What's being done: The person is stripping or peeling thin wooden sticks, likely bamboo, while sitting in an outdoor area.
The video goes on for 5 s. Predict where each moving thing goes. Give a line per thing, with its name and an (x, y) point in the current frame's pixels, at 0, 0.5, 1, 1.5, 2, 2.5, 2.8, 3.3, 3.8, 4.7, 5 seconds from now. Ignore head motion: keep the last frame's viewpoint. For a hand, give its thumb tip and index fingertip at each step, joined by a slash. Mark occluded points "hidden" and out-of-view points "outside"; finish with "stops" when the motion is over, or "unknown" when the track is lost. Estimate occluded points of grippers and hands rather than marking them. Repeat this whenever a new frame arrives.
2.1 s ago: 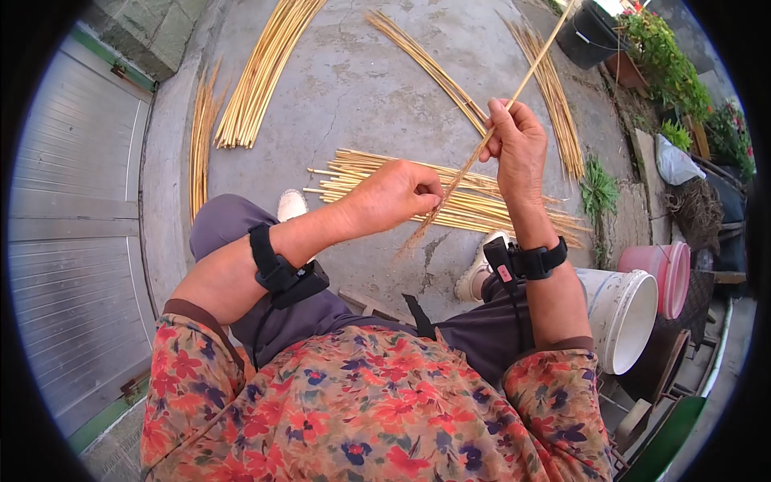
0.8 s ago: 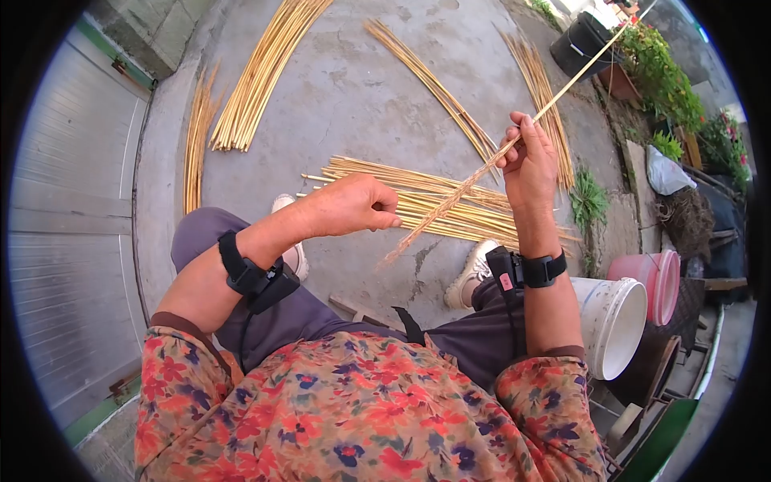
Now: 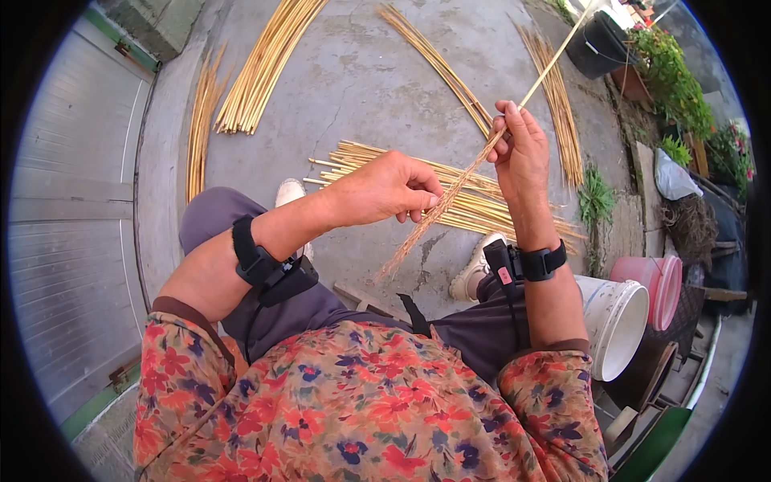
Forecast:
long thin reed stalk with a feathery tip: (522, 105) (524, 105) (524, 105) (512, 106) (512, 104) (510, 105) (519, 105) (546, 111) (523, 104) (561, 111) (551, 116)
left hand: (437, 202)/(436, 208) (433, 199)/(434, 204) (441, 188)/(440, 191) (439, 194)/(438, 196) (439, 194)/(439, 197) (432, 195)/(432, 199) (428, 195)/(432, 198) (435, 221)/(430, 226) (440, 201)/(441, 208) (416, 219)/(411, 224) (424, 212)/(425, 211)

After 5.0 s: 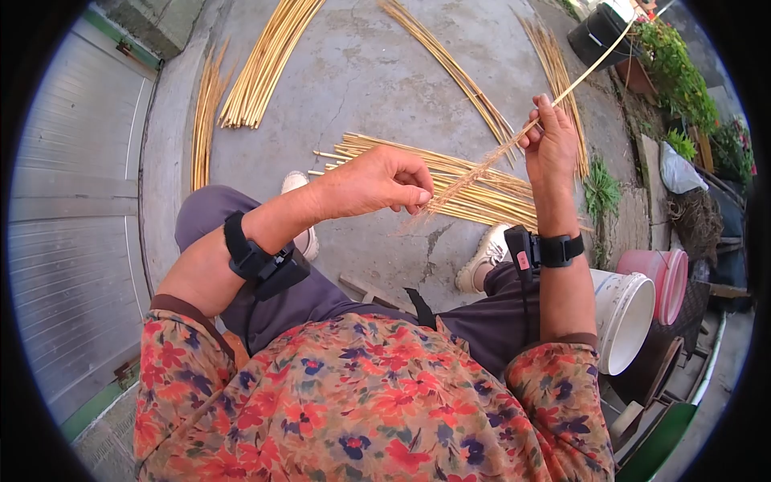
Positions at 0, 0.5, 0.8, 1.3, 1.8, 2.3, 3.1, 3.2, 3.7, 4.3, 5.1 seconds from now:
long thin reed stalk with a feathery tip: (554, 102) (527, 90) (470, 94) (397, 46) (433, 56) (424, 46) (428, 52) (427, 52) (418, 53) (426, 52) (434, 52)
left hand: (429, 199)/(430, 199) (413, 188)/(416, 189) (450, 154)/(448, 167) (414, 80)/(414, 89) (444, 104)/(442, 110) (433, 95)/(431, 102) (431, 100)/(428, 106) (429, 101)/(427, 106) (424, 105)/(418, 108) (428, 110)/(421, 110) (433, 115)/(425, 116)
right hand: (544, 96)/(531, 98) (513, 91)/(501, 89) (457, 97)/(446, 99) (445, 155)/(428, 159) (434, 155)/(428, 158) (438, 141)/(436, 138) (428, 135)/(429, 126) (431, 136)/(430, 125) (438, 133)/(432, 125) (435, 128)/(428, 114) (435, 126)/(433, 113)

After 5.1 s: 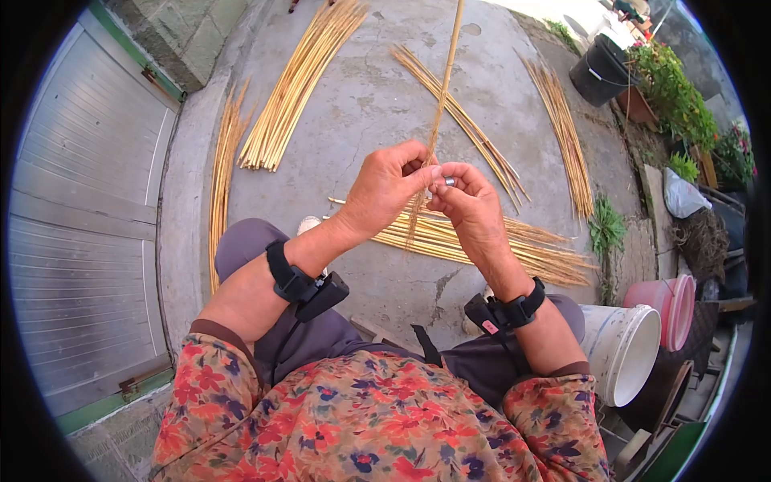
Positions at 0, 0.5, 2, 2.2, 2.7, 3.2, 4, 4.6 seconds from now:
long thin reed stalk with a feathery tip: (438, 112) (421, 107) (416, 110) (432, 115) (438, 119) (421, 110) (429, 114) (426, 109)
left hand: (438, 172)/(430, 173) (425, 165)/(420, 166) (426, 164)/(423, 167) (433, 172)/(430, 172) (437, 177)/(432, 177) (428, 160)/(424, 164) (429, 168)/(423, 170) (428, 167)/(423, 168)
right hand: (439, 182)/(438, 169) (428, 219)/(418, 204) (454, 195)/(453, 185) (449, 191)/(447, 182) (442, 192)/(439, 186) (456, 186)/(448, 180) (437, 194)/(434, 187) (451, 189)/(448, 176)

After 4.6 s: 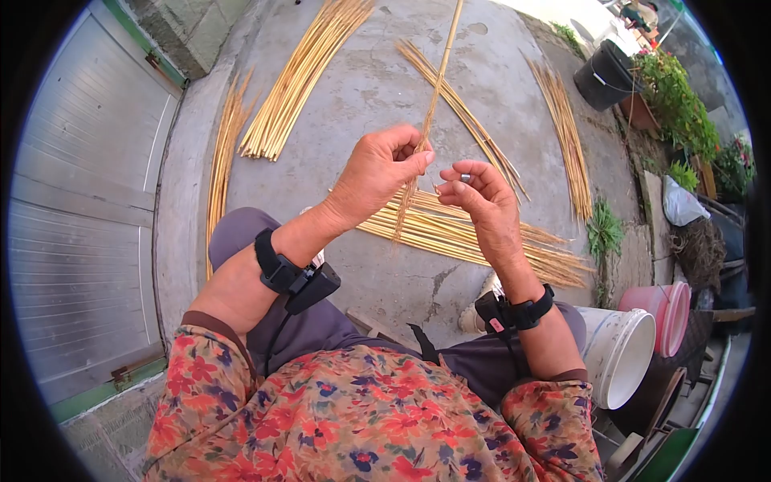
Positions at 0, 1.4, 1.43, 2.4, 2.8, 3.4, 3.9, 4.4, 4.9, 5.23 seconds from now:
long thin reed stalk with a feathery tip: (434, 101) (453, 116) (453, 117) (419, 104) (428, 109) (397, 88) (426, 103) (429, 107) (398, 86) (429, 102)
left hand: (433, 160)/(429, 160) (442, 174)/(435, 173) (439, 165)/(433, 165) (423, 153)/(419, 157) (428, 160)/(424, 164) (406, 134)/(404, 141) (427, 155)/(422, 158) (429, 164)/(422, 167) (415, 136)/(413, 140) (435, 151)/(431, 155)
right hand: (455, 183)/(453, 169) (444, 188)/(443, 183) (445, 189)/(444, 184) (443, 185)/(436, 173) (437, 190)/(429, 182) (419, 251)/(413, 249) (440, 192)/(442, 183) (438, 191)/(439, 185) (414, 261)/(409, 256) (435, 189)/(438, 178)

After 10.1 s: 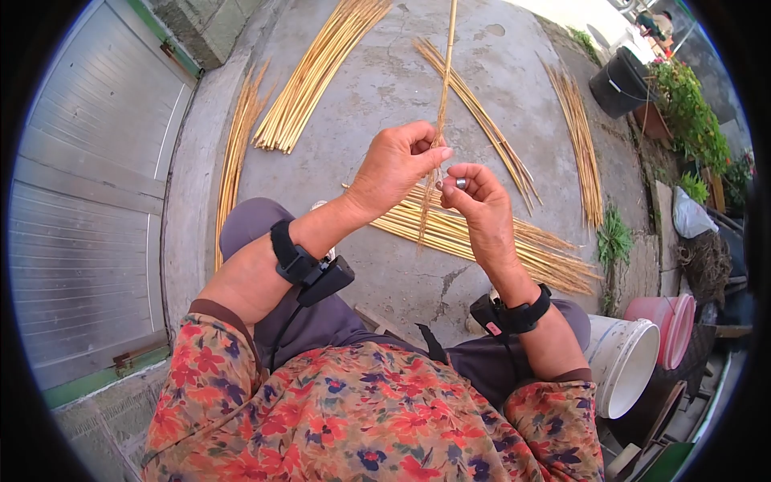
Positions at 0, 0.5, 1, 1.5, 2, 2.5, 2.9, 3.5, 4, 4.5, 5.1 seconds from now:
long thin reed stalk with a feathery tip: (443, 100) (457, 103) (425, 91) (434, 97) (420, 87) (441, 98) (444, 99) (420, 87) (426, 93) (441, 102) (386, 82)
left hand: (447, 153)/(440, 154) (453, 157)/(443, 156) (442, 145)/(432, 150) (445, 150)/(433, 156) (436, 137)/(431, 141) (452, 149)/(445, 151) (451, 150)/(444, 153) (433, 134)/(428, 142) (439, 143)/(431, 146) (443, 157)/(434, 159) (405, 129)/(412, 133)
right hand: (446, 186)/(449, 172) (450, 186)/(453, 179) (455, 191)/(459, 183) (453, 181)/(455, 173) (461, 212)/(459, 205) (465, 197)/(468, 182) (462, 192)/(464, 180) (465, 188)/(462, 176) (447, 186)/(449, 172) (447, 185)/(450, 179) (458, 220)/(456, 214)

